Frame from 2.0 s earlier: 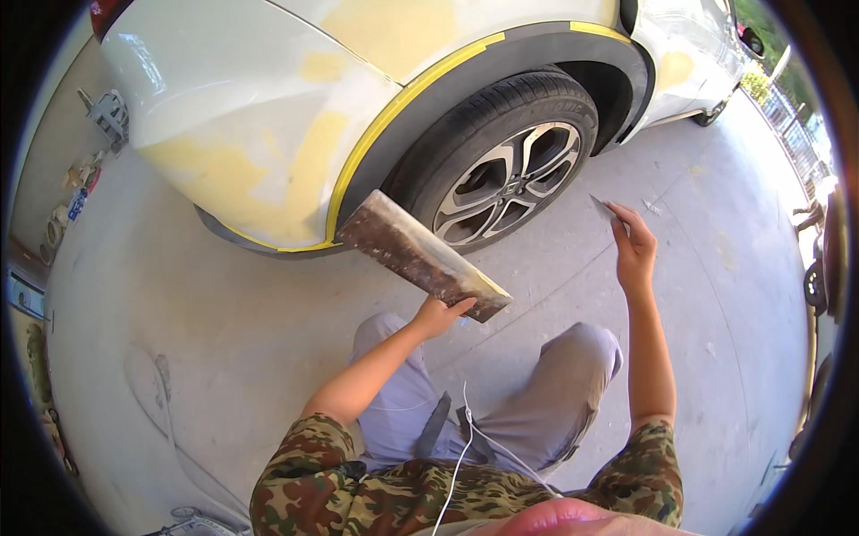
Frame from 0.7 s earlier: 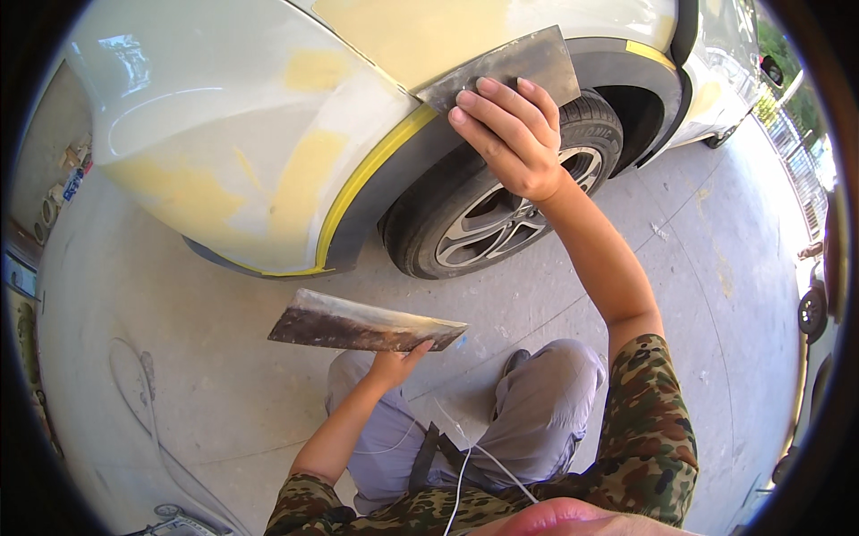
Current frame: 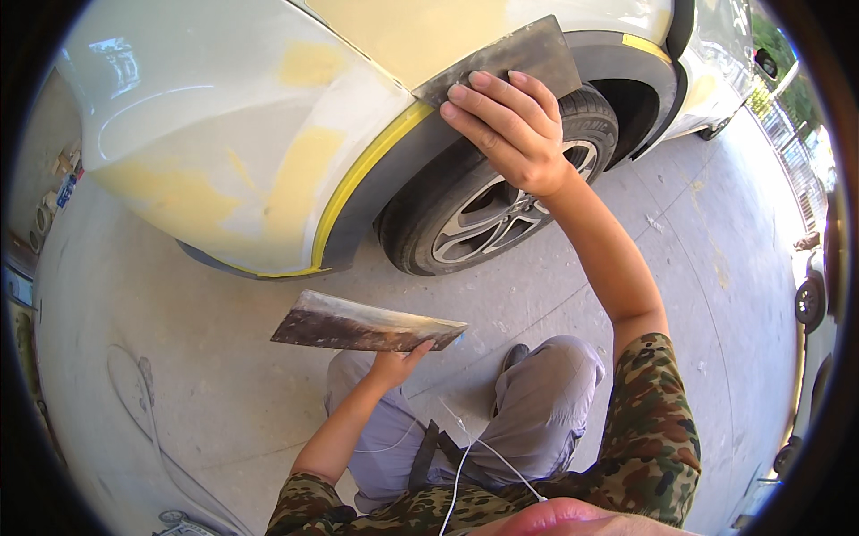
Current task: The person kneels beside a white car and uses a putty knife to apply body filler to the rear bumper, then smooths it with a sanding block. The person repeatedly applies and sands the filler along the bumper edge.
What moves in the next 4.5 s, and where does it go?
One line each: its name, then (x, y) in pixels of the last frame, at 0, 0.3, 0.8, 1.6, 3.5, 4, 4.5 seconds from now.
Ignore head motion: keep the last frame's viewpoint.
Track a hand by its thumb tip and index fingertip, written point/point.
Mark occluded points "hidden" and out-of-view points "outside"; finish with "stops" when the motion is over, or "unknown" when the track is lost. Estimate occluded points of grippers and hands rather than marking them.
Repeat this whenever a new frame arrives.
long metal filler blade: (366, 326) (369, 323) (290, 327) (334, 338) (289, 370) (284, 366) (265, 360)
wide metal putty scraper: (502, 70) (529, 89) (474, 320) (445, 347) outside (276, 254) (460, 253)
left hand: (430, 344)/(427, 334) (432, 343)/(429, 333) (356, 352)/(345, 319) (406, 387)/(407, 348) (369, 395)/(365, 373) (357, 393)/(352, 368) (323, 384)/(309, 346)
right hand: (473, 124)/(448, 106) (506, 144)/(485, 124) (496, 325)/(474, 301) (412, 328)/(385, 320) (419, 32)/(393, 6) (339, 281)/(300, 259) (495, 263)/(488, 242)

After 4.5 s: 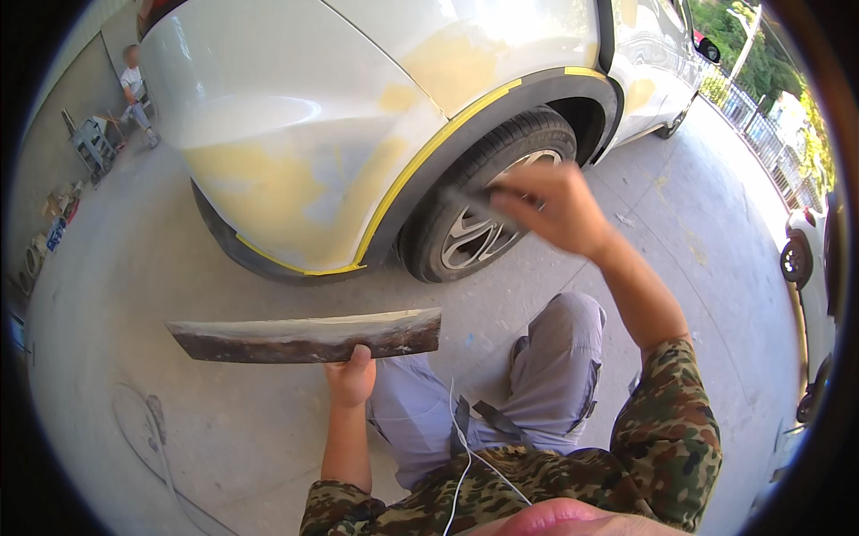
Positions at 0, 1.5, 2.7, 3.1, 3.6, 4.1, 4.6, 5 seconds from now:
long metal filler blade: (309, 338) (328, 354) (329, 355) (329, 355) (330, 336) (321, 339) (320, 351) (322, 351)
wide metal putty scraper: (476, 201) (436, 69) (461, 111) (466, 124) (475, 284) (490, 136) (436, 78) (431, 77)
left hand: (365, 354)/(350, 322) (402, 362)/(400, 349) (405, 362)/(397, 347) (405, 362)/(398, 346) (390, 352)/(378, 324) (376, 353)/(360, 322) (386, 356)/(378, 338) (388, 358)/(381, 338)
right hand: (500, 204)/(493, 192) (444, 62)/(448, 55) (475, 117)/(475, 108) (480, 130)/(478, 119) (485, 288)/(470, 276) (504, 143)/(498, 128) (452, 79)/(450, 70) (444, 81)/(447, 78)

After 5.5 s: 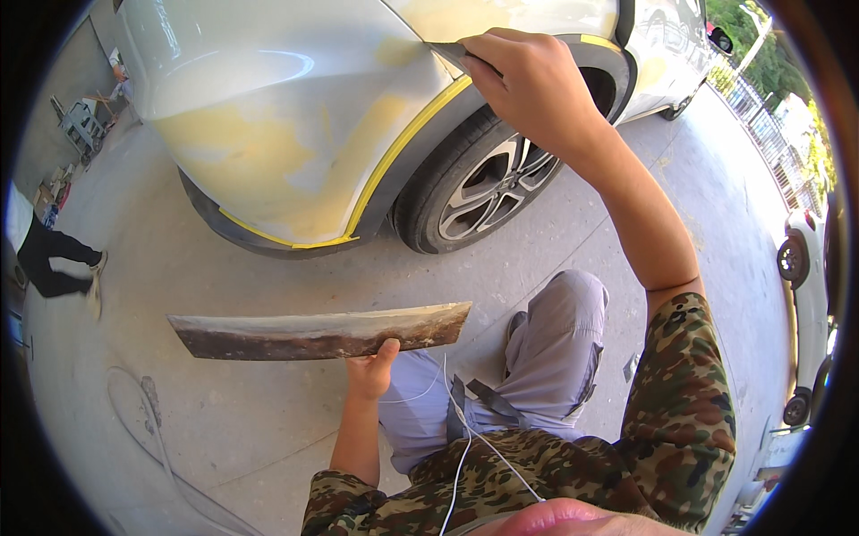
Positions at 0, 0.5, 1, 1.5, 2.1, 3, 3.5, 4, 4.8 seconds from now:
long metal filler blade: (322, 334) (325, 333) (323, 332) (317, 308) (317, 332) (322, 335) (321, 334) (322, 331) (301, 311)
wide metal putty scraper: (454, 56) (470, 80) (501, 104) (480, 272) (446, 51) (451, 68) (462, 83) (476, 94) (490, 243)
left hand: (391, 342)/(383, 320) (394, 342)/(386, 321) (392, 343)/(380, 317) (366, 327)/(353, 294) (389, 340)/(377, 316) (391, 341)/(383, 321) (391, 341)/(381, 319) (392, 340)/(381, 317) (339, 330)/(325, 293)
right hand: (473, 63)/(470, 52) (490, 92)/(484, 80) (514, 113)/(505, 97) (509, 267)/(491, 261) (465, 60)/(463, 44) (468, 81)/(455, 64) (481, 104)/(468, 85) (491, 113)/(477, 94) (503, 233)/(499, 231)

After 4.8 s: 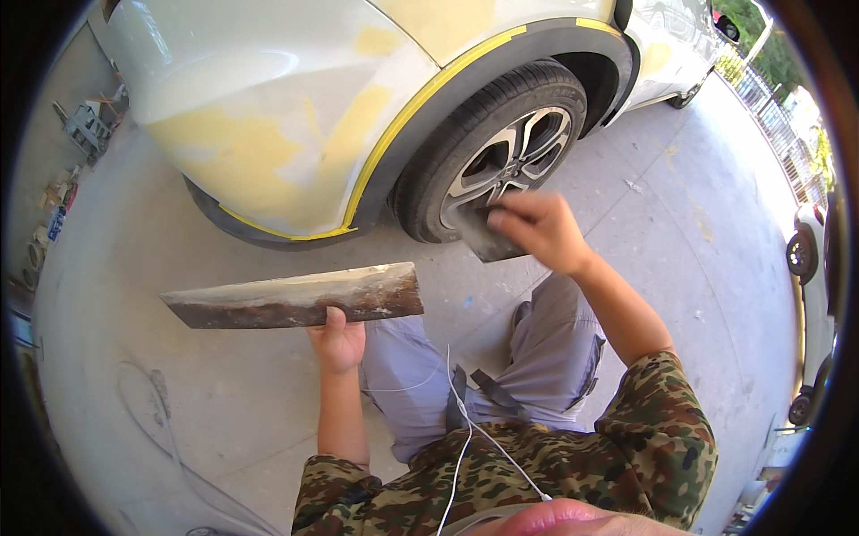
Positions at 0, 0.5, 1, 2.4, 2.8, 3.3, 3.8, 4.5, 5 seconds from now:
long metal filler blade: (298, 299) (277, 321) hidden hidden (280, 317) (279, 316) (278, 322) (277, 327) (276, 330)
wide metal putty scraper: (486, 229) (440, 127) (424, 122) (419, 112) (375, 249) (448, 134) (444, 113) (440, 103) (430, 93)
left hand: (335, 318)/(322, 281) (312, 334)/(293, 299) unknown
right hand: (499, 219)/(495, 217) (466, 113)/(458, 113) (455, 115)/(448, 107) (446, 101)/(441, 95) (419, 233)/(410, 226) (468, 122)/(459, 114) (464, 98)/(457, 90) (460, 87)/(451, 80) (446, 75)/(438, 68)

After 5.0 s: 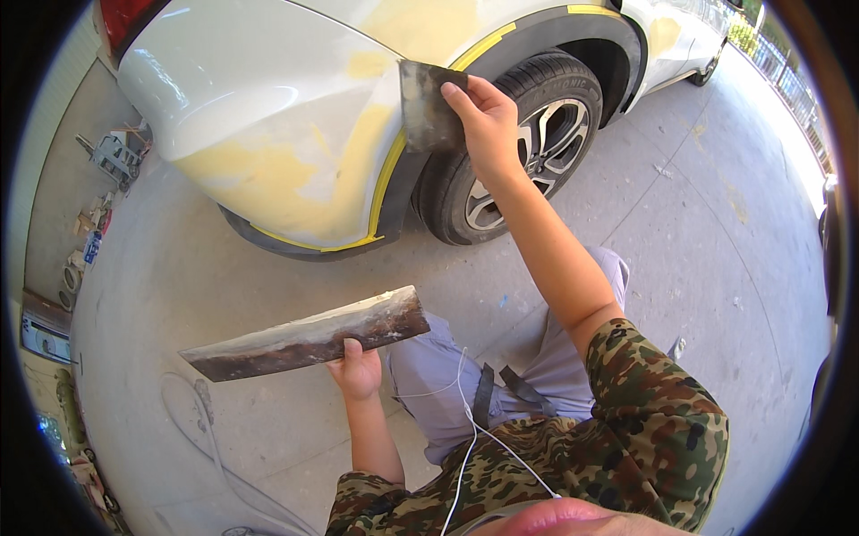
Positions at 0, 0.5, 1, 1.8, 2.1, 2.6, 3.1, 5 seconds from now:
long metal filler blade: (310, 335) (308, 330) (322, 307) (330, 310) (332, 301) (362, 275) (404, 237) (380, 293)
wide metal putty scraper: (432, 106) (407, 282) (489, 245) (483, 244) (479, 249) (456, 255) (632, 227) (496, 237)
left hand: (349, 346)/(330, 316) (355, 339)/(331, 305) (382, 296)/(367, 271) (436, 295)/(432, 280) (437, 298)/(433, 281) (461, 304)/(459, 290) (437, 265)/(433, 260) (488, 260)/(499, 268)
right hand: (443, 87)/(437, 80) (450, 279)/(427, 273) (514, 227)/(507, 227) (494, 224)/(486, 225) (486, 227)/(481, 230) (461, 231)/(458, 235) (654, 222)/(646, 213) (473, 333)/(471, 339)

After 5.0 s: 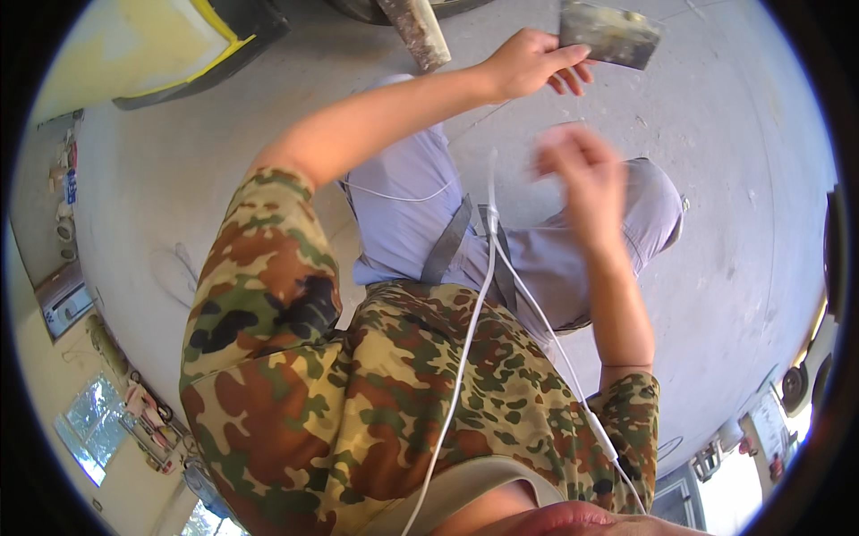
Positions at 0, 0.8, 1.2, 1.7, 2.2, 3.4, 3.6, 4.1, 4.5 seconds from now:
wide metal putty scraper: (608, 33) (675, 79) (697, 103) (697, 106) (697, 107) (675, 135) (692, 178) (680, 204) (689, 195)
small scraper loaded with filler: (718, 307) (718, 307) (718, 307) (718, 307) (718, 307) (718, 307) (718, 307) (696, 113) (722, 116)
left hand: (587, 54)/(591, 74) (658, 97)/(645, 112) (677, 118)/(659, 137) (678, 121)/(660, 139) (674, 123)/(657, 140) (652, 133)/(645, 143) (644, 145)/(631, 125) (622, 132)/(612, 103) (631, 106)/(623, 103)
right hand: (544, 136)/(531, 144) (411, 457)/(377, 446) (401, 521)/(368, 520) outside (373, 502)/(360, 519) (677, 168)/(674, 154) (694, 195)/(694, 191) (680, 221)/(678, 218) (691, 214)/(690, 209)

